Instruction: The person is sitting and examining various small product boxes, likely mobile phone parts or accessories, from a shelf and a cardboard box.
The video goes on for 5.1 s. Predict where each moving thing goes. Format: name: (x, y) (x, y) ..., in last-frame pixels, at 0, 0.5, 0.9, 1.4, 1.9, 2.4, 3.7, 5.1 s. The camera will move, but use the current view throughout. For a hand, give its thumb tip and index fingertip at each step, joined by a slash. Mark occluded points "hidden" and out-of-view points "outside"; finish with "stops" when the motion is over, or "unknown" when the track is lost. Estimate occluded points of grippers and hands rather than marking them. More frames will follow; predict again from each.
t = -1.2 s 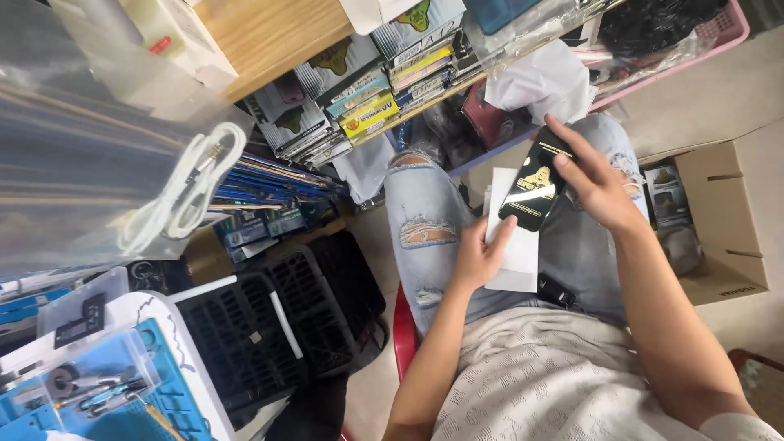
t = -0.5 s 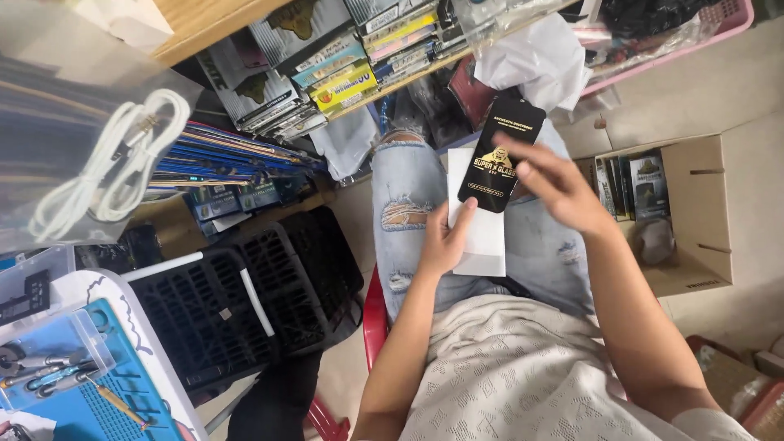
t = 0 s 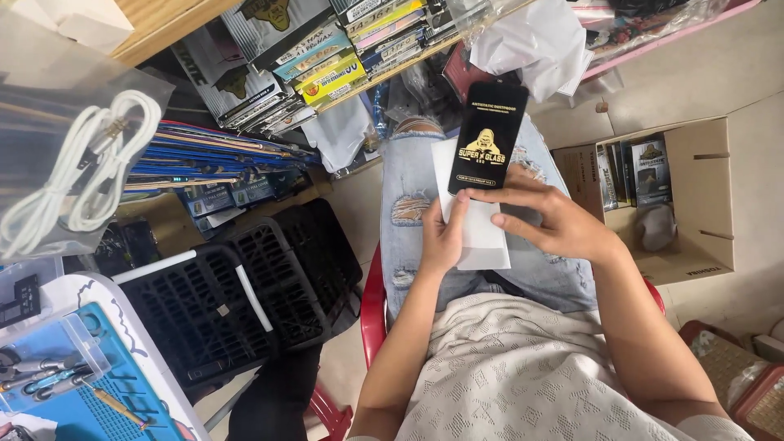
black screen protector with gold logo: (488, 140) (497, 149) (492, 144) (497, 146) (523, 162) (508, 154) (528, 159) (525, 170)
white paper sleeve: (474, 214) (476, 217) (472, 214) (477, 219) (495, 230) (483, 221) (493, 216) (497, 226)
left hand: (466, 190)/(474, 210) (470, 199)/(477, 206) (465, 193)/(473, 208) (473, 195)/(477, 218) (495, 207)/(493, 226) (479, 202)/(481, 223) (500, 207)/(487, 225) (506, 199)/(504, 216)
right hand: (487, 217)/(462, 192) (519, 149)/(527, 98) (497, 182)/(471, 175) (487, 195)/(473, 166) (548, 141)/(544, 98) (519, 193)/(497, 174) (527, 172)/(526, 149) (517, 183)/(518, 161)

